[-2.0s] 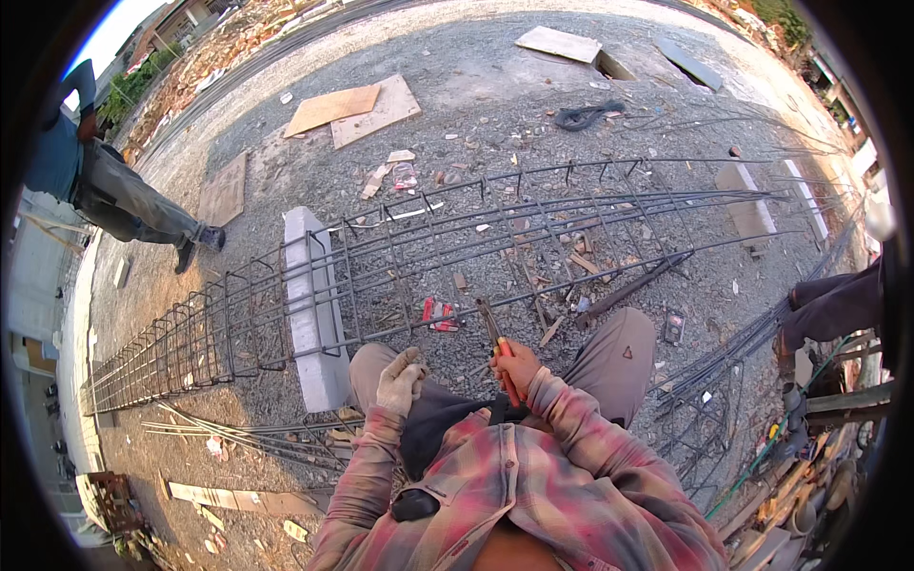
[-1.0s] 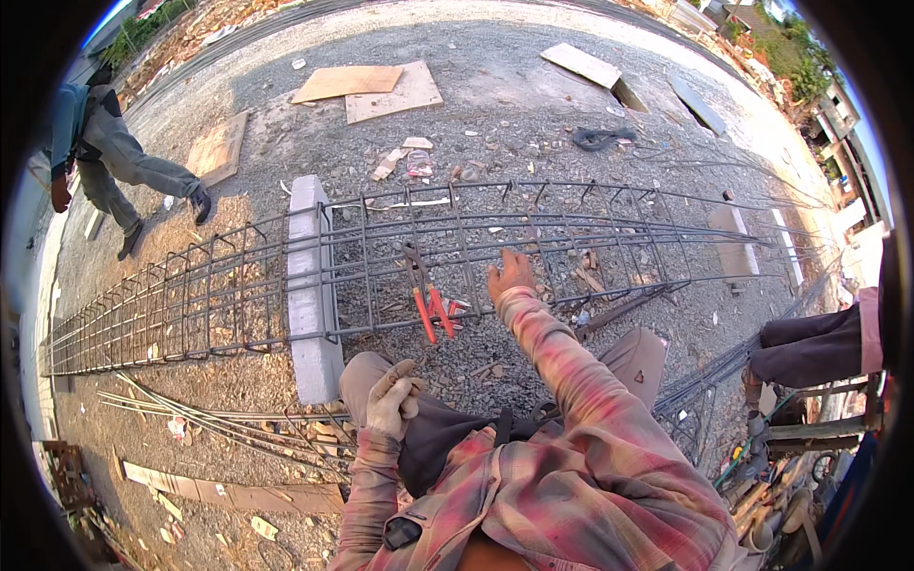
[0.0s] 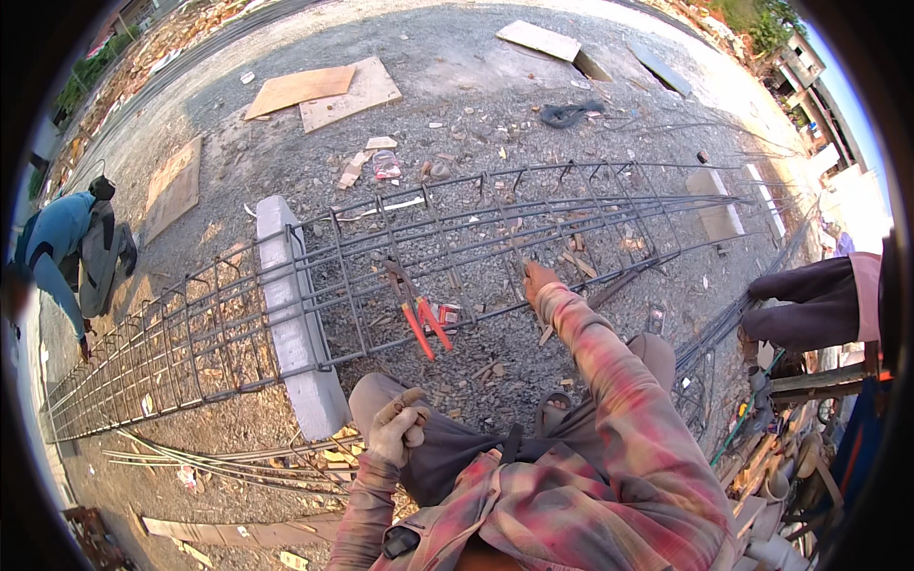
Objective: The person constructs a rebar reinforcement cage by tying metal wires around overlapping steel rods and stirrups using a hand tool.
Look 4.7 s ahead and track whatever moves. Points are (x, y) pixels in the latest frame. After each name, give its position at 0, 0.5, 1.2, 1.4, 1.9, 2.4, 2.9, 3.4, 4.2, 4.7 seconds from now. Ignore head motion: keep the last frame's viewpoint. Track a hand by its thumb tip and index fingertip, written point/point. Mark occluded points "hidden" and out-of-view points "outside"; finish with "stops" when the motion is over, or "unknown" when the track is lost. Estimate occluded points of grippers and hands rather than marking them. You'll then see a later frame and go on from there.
rectangular steel stirrup: (516, 248) (518, 238) (491, 246) (486, 243) (492, 245) (498, 244) (503, 242) (512, 245) stops
thin tie wire: (416, 411) (430, 402) (505, 319) (511, 308) (507, 313) (511, 308) (515, 304) (524, 330) (493, 313) (513, 303)
left hand: (411, 411)/(418, 394) (431, 401)/(437, 387) (522, 319)/(511, 316) (528, 311)/(507, 301) (520, 316)/(506, 304) (522, 312)/(507, 303) (526, 306)/(513, 301) (529, 343)/(523, 333) (494, 314)/(500, 313) (521, 308)/(513, 310)
right hand: (526, 282)/(528, 275) (522, 280)/(525, 276) (483, 209)/(486, 204) (477, 207)/(479, 204) (469, 211)/(470, 208) (472, 208)/(470, 201) (477, 208)/(480, 202) (500, 200)/(494, 184) (492, 287)/(485, 288) (506, 272)/(506, 267)

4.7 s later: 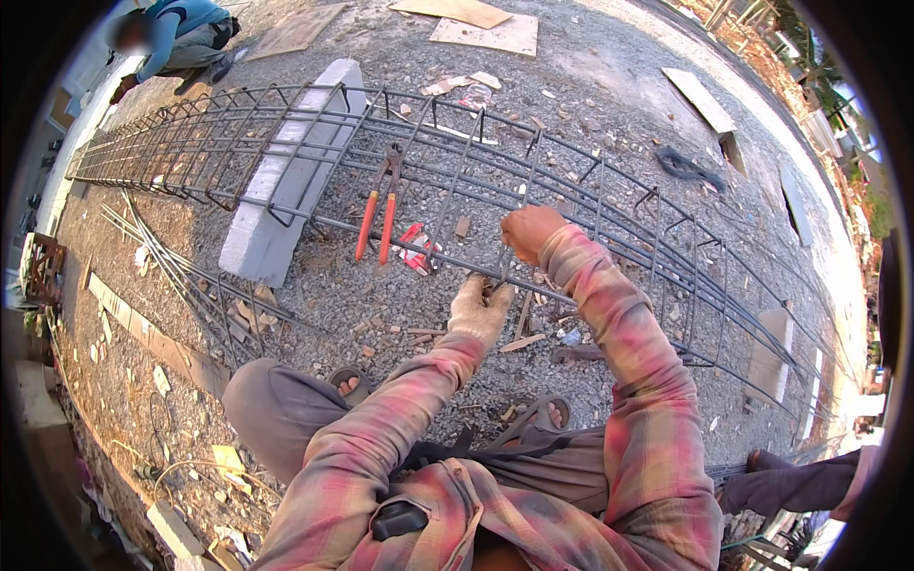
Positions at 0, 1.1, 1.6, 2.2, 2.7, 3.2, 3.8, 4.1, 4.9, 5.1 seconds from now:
thin tie wire: (497, 278) (501, 287) (511, 282) (513, 279) (516, 276) (499, 291) (503, 304) (501, 315) hidden hidden
left hand: (501, 289)/(493, 288) (499, 291)/(492, 286) (509, 283)/(500, 285) (510, 283)/(503, 284) (514, 285)/(505, 279) (495, 295)/(493, 296) (515, 305)/(522, 304) (511, 311)/(516, 313) (464, 356)/(465, 354) (465, 350)/(466, 348)
right hand: (509, 239)/(514, 237) (524, 309)/(518, 300) (517, 300)/(522, 272) (524, 281)/(515, 275) (522, 263)/(529, 270) (506, 296)/(509, 301) (510, 321)/(499, 312) (505, 338)/(497, 333) (363, 244)/(390, 197) (369, 246)/(392, 197)

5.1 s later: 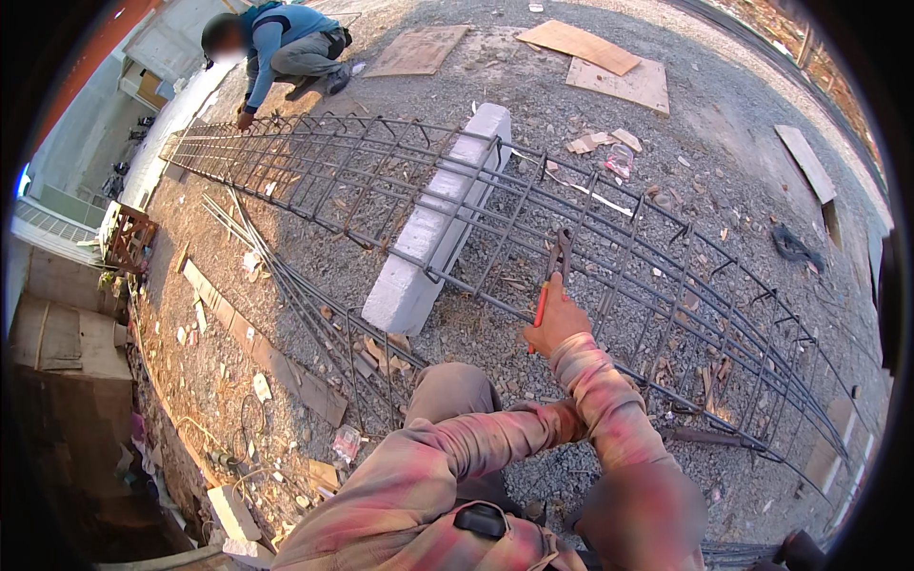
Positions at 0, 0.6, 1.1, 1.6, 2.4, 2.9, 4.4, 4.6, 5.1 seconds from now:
red-handled tying pliers: (551, 283) (660, 460) (632, 452) (633, 448) (618, 446) (610, 433) (611, 443) (611, 437) (615, 443)
left hand: (592, 424)/(592, 421) (634, 400)/(638, 399) (629, 401)/(634, 401) (632, 405)/(633, 405) (647, 422)/(639, 433) (641, 400)/(627, 421) (643, 406)/(630, 429) (640, 403)/(627, 425) (648, 401)/(635, 421)
right hand: (534, 328)/(559, 280) (637, 474)/(639, 465) (617, 481)/(621, 466) (622, 475)/(639, 450) (588, 474)/(595, 472) (581, 462)/(591, 462) (585, 456)/(577, 460) (586, 452)/(596, 456) (595, 454)/(594, 457)

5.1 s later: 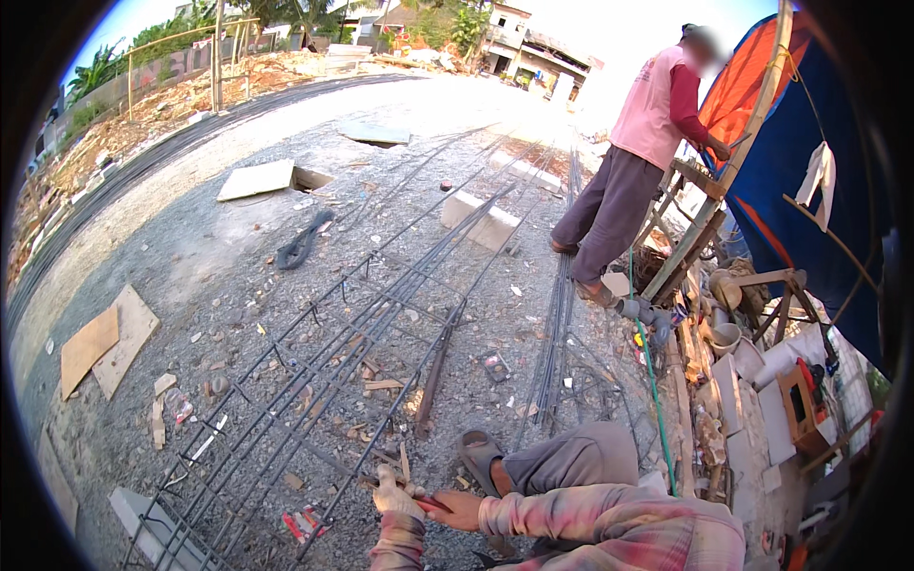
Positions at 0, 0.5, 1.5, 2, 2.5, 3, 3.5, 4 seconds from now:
red-handled tying pliers: (417, 497) (416, 502) (425, 507) (422, 502) (433, 487) (446, 470) (443, 480) (443, 480)
thin tie wire: (376, 482) (375, 486) (369, 485) (374, 485) (398, 480) (390, 481) (398, 469) (391, 473)
left hand: (379, 466)/(397, 478) (382, 470)/(397, 481) (383, 472)/(395, 478) (392, 471)/(397, 471) (397, 473)/(412, 471) (397, 476)/(397, 478) (405, 468)/(403, 459) (396, 466)/(397, 461)
right hand: (426, 515)/(434, 510) (429, 498)/(429, 515) (433, 499)/(433, 515) (442, 502)/(431, 507) (462, 515)/(451, 495) (456, 490)/(444, 483) (380, 393)/(378, 388) (361, 409)/(354, 403)

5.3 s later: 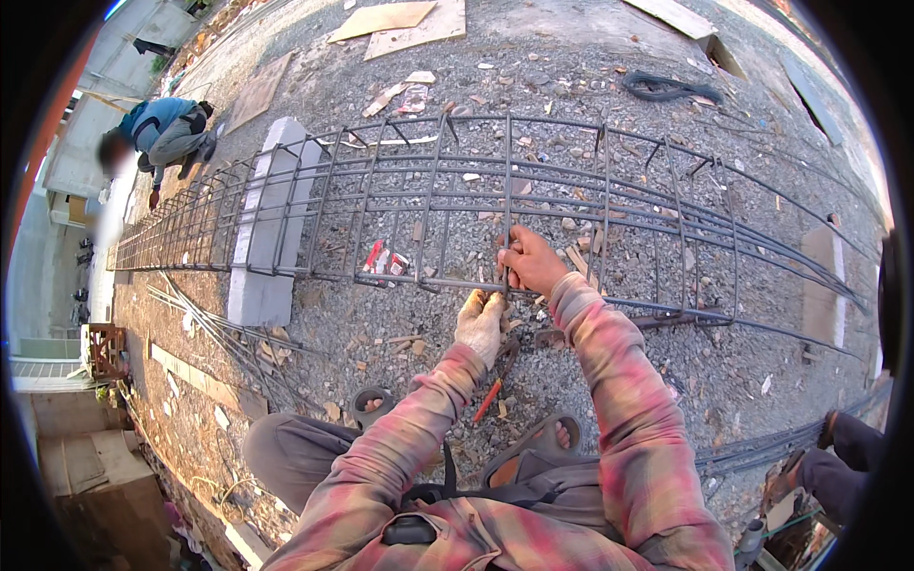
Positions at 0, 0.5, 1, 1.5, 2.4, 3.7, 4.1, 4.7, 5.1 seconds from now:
thin tie wire: (488, 297) (492, 295) (496, 296) (499, 294) (499, 292) (499, 291) (500, 289) (494, 269) (499, 278)
right hand: (501, 254)/(501, 249) (504, 252)/(507, 246) (508, 252)/(510, 246) (506, 239)/(515, 225) (512, 232)/(520, 236) (507, 232)/(510, 233) (504, 232)/(507, 231) (481, 241)/(494, 240) (501, 264)/(509, 258)

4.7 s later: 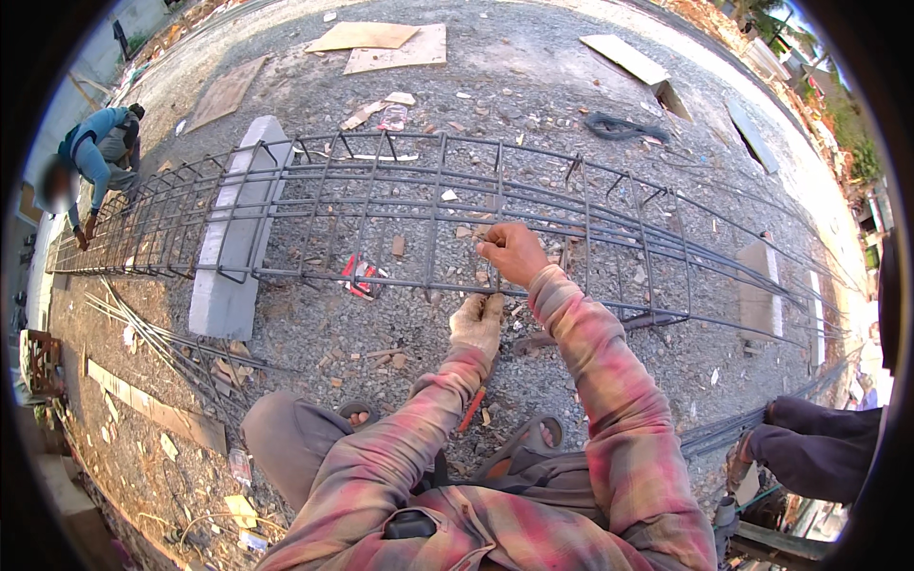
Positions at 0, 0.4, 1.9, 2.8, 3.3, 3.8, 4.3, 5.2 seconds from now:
thin tie wire: (487, 278) (493, 286) (490, 303) (490, 293) (484, 285) (471, 283) (481, 295) (492, 296)
left hand: (501, 300)/(499, 303) (501, 299)/(502, 304) (493, 304)/(498, 305) (487, 287)/(489, 304) (483, 286)/(485, 300) (484, 287)/(485, 303) (491, 296)/(482, 304) (491, 300)/(494, 307)
right hand: (480, 252)/(489, 252) (501, 272)/(505, 267) (517, 321)/(509, 310) (501, 302)/(498, 292) (496, 283)/(496, 291) (494, 282)/(492, 276) (489, 294)/(501, 289) (496, 304)/(502, 311)

